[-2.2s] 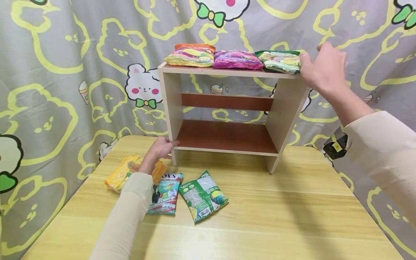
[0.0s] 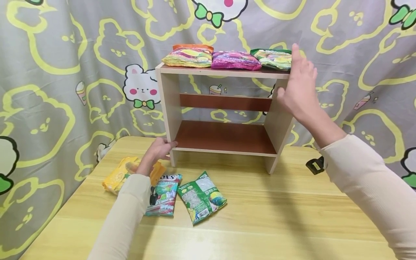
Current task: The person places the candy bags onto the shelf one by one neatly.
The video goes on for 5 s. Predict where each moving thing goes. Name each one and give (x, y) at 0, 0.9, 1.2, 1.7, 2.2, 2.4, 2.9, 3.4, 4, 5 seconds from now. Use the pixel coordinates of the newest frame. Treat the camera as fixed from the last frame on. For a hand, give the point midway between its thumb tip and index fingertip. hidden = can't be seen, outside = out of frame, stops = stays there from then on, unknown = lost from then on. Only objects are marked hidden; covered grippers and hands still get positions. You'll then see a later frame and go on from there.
left hand: (175, 143) (175, 143) (175, 143) (175, 143) (175, 143) (175, 143) (175, 143) (175, 143) (175, 143) (184, 169)
right hand: (290, 65) (298, 106) (286, 132) (278, 147) (275, 150) stops

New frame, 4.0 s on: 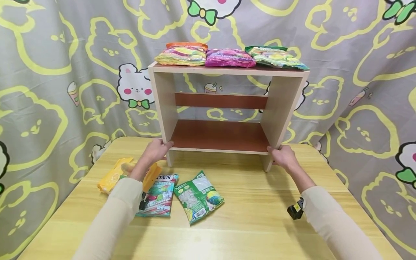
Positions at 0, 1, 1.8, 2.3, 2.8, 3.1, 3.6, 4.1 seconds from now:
green Fox's lemon candy bag: (199, 197) (199, 197) (205, 194) (211, 192) (213, 191) (210, 190) stops
left hand: (171, 142) (180, 169) (212, 189) (217, 188) (214, 188) (220, 192) stops

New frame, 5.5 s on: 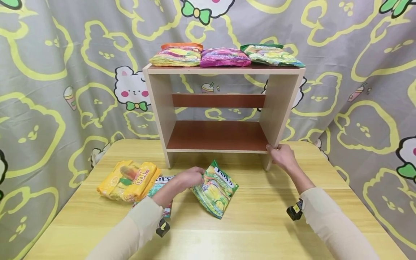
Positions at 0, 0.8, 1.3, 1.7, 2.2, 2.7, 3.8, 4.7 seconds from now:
green Fox's lemon candy bag: (215, 190) (216, 190) (216, 190) (216, 190) (215, 192) (213, 193) (215, 192) (223, 141)
left hand: (204, 178) (209, 182) (209, 182) (210, 184) (207, 192) (205, 184) (210, 180) (217, 134)

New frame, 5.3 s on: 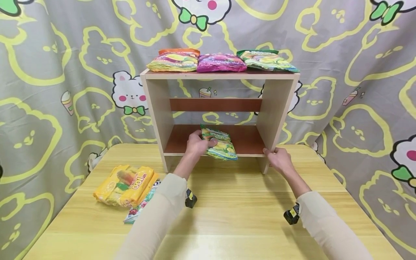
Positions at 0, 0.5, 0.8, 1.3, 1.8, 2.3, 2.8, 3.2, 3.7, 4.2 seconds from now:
left hand: (213, 138) (213, 139) (210, 135) (213, 141) (221, 137) (232, 153) (231, 154) (233, 153) (237, 149) (243, 155)

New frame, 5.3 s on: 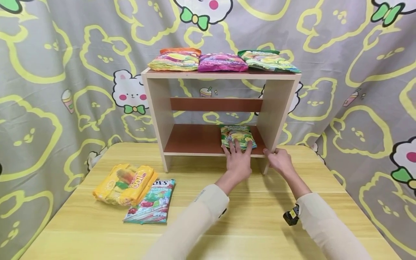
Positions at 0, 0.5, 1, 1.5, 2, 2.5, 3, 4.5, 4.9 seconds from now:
green Fox's lemon candy bag: (238, 138) (244, 137) (247, 137) stops
left hand: (251, 155) (259, 153) (264, 154) (263, 155) (261, 155) (250, 150) (225, 146) (168, 195) (171, 195)

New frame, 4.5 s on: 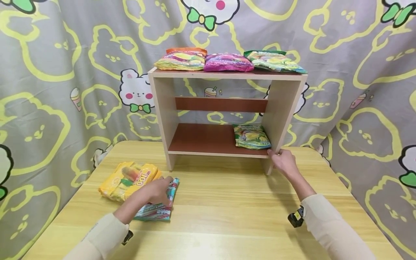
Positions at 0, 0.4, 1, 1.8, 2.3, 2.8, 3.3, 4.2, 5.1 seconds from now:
teal Fox's candy bag: (157, 200) (161, 199) (176, 196) (202, 196) (207, 196) (205, 195) (205, 195) (206, 194) (207, 191)
left hand: (172, 194) (175, 193) (192, 193) (218, 192) (222, 192) (204, 179) (191, 186) (197, 183) (203, 184)

